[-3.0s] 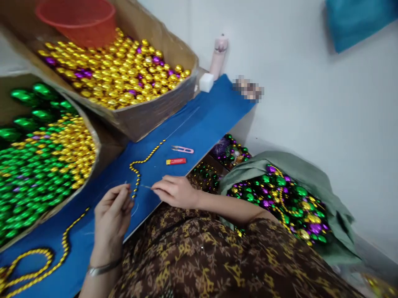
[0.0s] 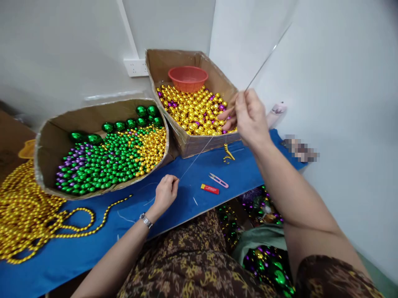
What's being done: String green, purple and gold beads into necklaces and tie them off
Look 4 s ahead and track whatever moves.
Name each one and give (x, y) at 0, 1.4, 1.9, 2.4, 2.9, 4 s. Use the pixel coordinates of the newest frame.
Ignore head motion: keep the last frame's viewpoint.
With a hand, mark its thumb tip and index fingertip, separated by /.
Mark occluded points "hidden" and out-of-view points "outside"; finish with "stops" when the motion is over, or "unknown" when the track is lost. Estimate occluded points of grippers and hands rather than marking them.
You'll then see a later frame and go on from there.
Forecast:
long beading needle: (264, 64) (173, 164) (165, 162) (164, 163) (168, 162) hidden
short gold bead strand with white thread: (229, 154) (224, 166) stops
left hand: (177, 180)/(178, 183) (143, 156)/(146, 155) (139, 148)/(143, 146) (140, 149)/(145, 147) (146, 148)/(150, 148) (186, 139)/(184, 130)
right hand: (237, 93)/(226, 101) (183, 172)/(179, 174) (174, 166)/(168, 166) (173, 166)/(169, 167) (177, 164)/(173, 168) (229, 107)/(231, 106)

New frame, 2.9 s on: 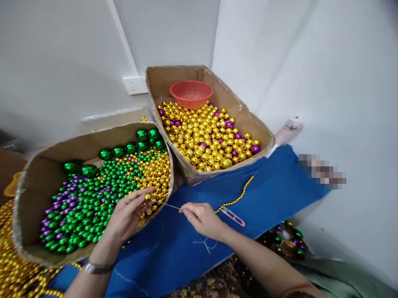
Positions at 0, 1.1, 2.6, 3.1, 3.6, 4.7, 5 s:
red plastic basket: (191, 94) (191, 94) (191, 94) (191, 94) (228, 93) (222, 123) (223, 120)
left hand: (146, 195)/(151, 189) (194, 179)/(191, 163) (195, 175)/(199, 168) (193, 176)/(198, 169) (194, 175)/(199, 169) (197, 175)/(199, 169) (198, 176)/(198, 170)
right hand: (184, 210)/(179, 213) (241, 129)/(242, 127) (215, 100)/(216, 106) (189, 98)/(191, 102) (259, 85)/(258, 73) (243, 133)/(229, 122) (240, 132)/(230, 118)

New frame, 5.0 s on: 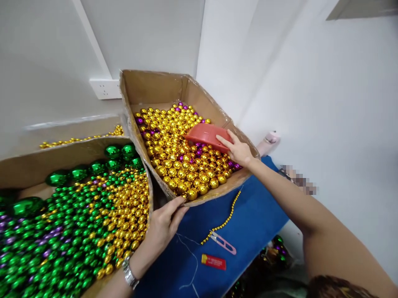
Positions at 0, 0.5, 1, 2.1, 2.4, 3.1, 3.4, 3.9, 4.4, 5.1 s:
red plastic basket: (210, 137) (215, 138) (210, 136) (209, 139) (209, 143) stops
left hand: (184, 209)/(184, 200) (184, 208)/(185, 200) (183, 208)/(185, 200) (182, 209)/(183, 200) (181, 209)/(183, 200) (182, 210)/(184, 200) (182, 210)/(184, 200) (182, 211)/(186, 203) (183, 212)/(185, 208) (182, 211)/(185, 206)
right hand: (227, 149)/(216, 135) (236, 146)/(226, 130) (232, 133)/(219, 119) (227, 136)/(226, 135) (230, 133)/(233, 130) (189, 161)/(184, 156) (177, 156)/(172, 158) (184, 131)/(181, 127) (149, 134)/(150, 130) (152, 138)/(149, 130)

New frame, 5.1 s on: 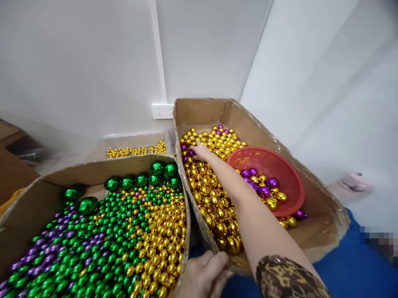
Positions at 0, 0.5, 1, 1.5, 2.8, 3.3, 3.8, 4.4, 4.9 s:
red plastic basket: (266, 180) (266, 180) (266, 180) (266, 180) (264, 179) (265, 156) (203, 185) (22, 268) outside
left hand: (228, 271)/(232, 264) (229, 272)/(234, 263) (228, 272)/(231, 263) (228, 272)/(233, 263) (229, 274)/(228, 247) outside outside outside outside
right hand: (192, 157)/(190, 148) (228, 152)/(227, 148) (184, 162)/(185, 157) (181, 153)/(183, 148) (289, 192)/(299, 180) (301, 154)/(304, 144) unknown

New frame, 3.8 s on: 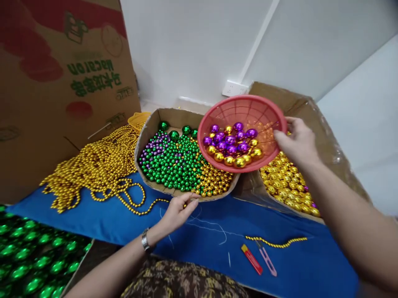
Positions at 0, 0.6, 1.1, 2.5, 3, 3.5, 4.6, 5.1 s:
red plastic basket: (275, 140) (202, 133) (212, 129) (304, 156) (310, 184) stops
long beading needle: hidden hidden hidden hidden (195, 191) (180, 205) (210, 222) (203, 222)
small gold bead: hidden hidden hidden hidden (199, 208) (187, 228) (214, 235) (208, 236)
left hand: (198, 200)/(200, 198) (194, 196)/(196, 194) (194, 194)/(196, 194) (208, 208)/(203, 210) (201, 194)/(203, 201) (185, 207)/(190, 212) (190, 188)/(191, 178) (184, 193)/(184, 183)

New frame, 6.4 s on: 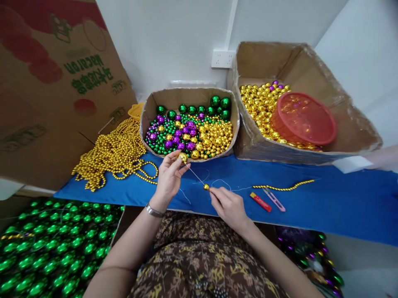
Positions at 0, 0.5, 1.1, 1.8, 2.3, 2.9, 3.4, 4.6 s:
long beading needle: (198, 177) (210, 162) (226, 162) (208, 166) (200, 165) (199, 168) (204, 168) (200, 174)
small gold bead: (206, 187) (213, 166) hidden hidden hidden hidden hidden hidden
large gold bead: (183, 157) (192, 169) hidden hidden (174, 155) (173, 157) (180, 158) (189, 163)
small green bead: hidden hidden hidden hidden (182, 148) (187, 153) (196, 159) (206, 181)
left hand: (181, 157)/(179, 151) (191, 163)/(192, 160) (210, 149)/(212, 143) (183, 153)/(182, 152) (183, 147)/(184, 146) (186, 153)/(185, 151) (181, 149)/(187, 146) (191, 162)/(190, 153)
right hand: (211, 193)/(207, 190) (220, 174)/(215, 168) (238, 175)/(234, 170) (220, 178)/(215, 173) (216, 181)/(210, 177) (216, 184)/(209, 179) (214, 182)/(208, 178) (212, 185)/(208, 185)

